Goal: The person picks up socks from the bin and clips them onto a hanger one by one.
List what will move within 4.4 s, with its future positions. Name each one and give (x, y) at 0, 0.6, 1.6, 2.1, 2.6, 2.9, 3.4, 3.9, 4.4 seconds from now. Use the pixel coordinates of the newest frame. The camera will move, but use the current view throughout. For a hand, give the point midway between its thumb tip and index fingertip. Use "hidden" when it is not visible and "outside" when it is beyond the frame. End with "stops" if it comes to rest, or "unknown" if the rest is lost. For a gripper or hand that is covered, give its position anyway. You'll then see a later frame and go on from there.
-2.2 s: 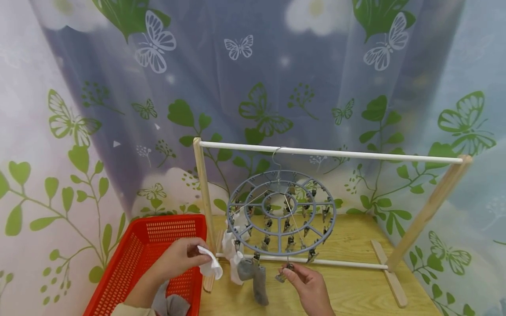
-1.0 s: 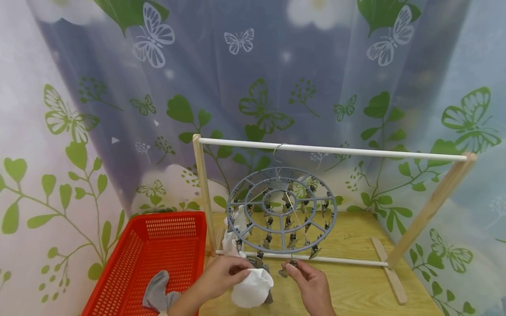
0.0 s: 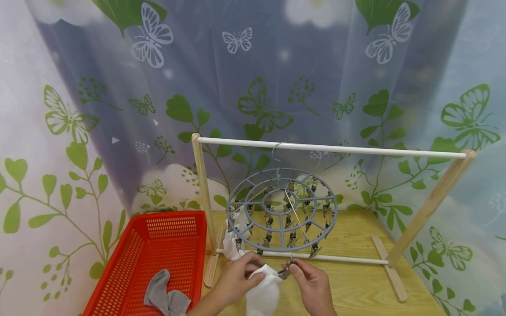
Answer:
white sock: (263, 293) (269, 294) (272, 291) (273, 290) (269, 284) (264, 281) (256, 275) (251, 273) (250, 272)
left hand: (265, 266) (272, 270) (277, 265) (273, 266) (264, 264) (259, 262) (250, 258) (243, 255) (241, 254)
right hand: (287, 255) (289, 254) (287, 255) (284, 254) (298, 252) (308, 246) (292, 247) (276, 248) (269, 252)

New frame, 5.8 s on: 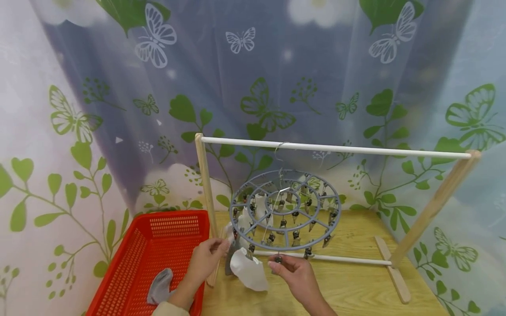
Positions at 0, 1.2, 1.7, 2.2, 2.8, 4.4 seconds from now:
gray sock: (161, 289) (161, 289) (161, 289) (161, 289) (161, 289) (189, 299)
left hand: (230, 237) (193, 254) (198, 274) unknown
right hand: (268, 254) (272, 254) (273, 254) (274, 255) (276, 255) (279, 255)

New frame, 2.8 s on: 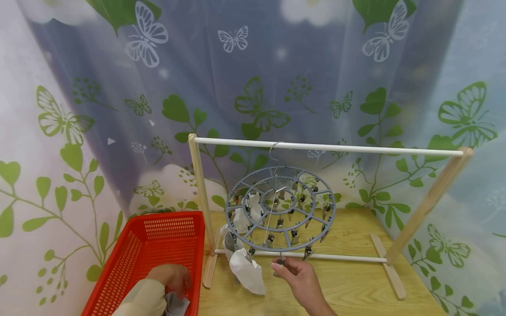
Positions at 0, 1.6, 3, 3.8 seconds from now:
gray sock: (176, 304) (175, 307) (170, 299) (186, 287)
left hand: (190, 287) (180, 297) (186, 286) (201, 262)

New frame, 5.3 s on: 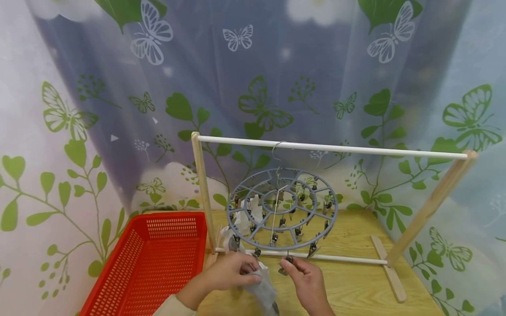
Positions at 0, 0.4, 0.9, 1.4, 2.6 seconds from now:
gray sock: (264, 291) (265, 295) (274, 291) (278, 287) hidden
left hand: (260, 271) (268, 272) (275, 267) (279, 263) unknown

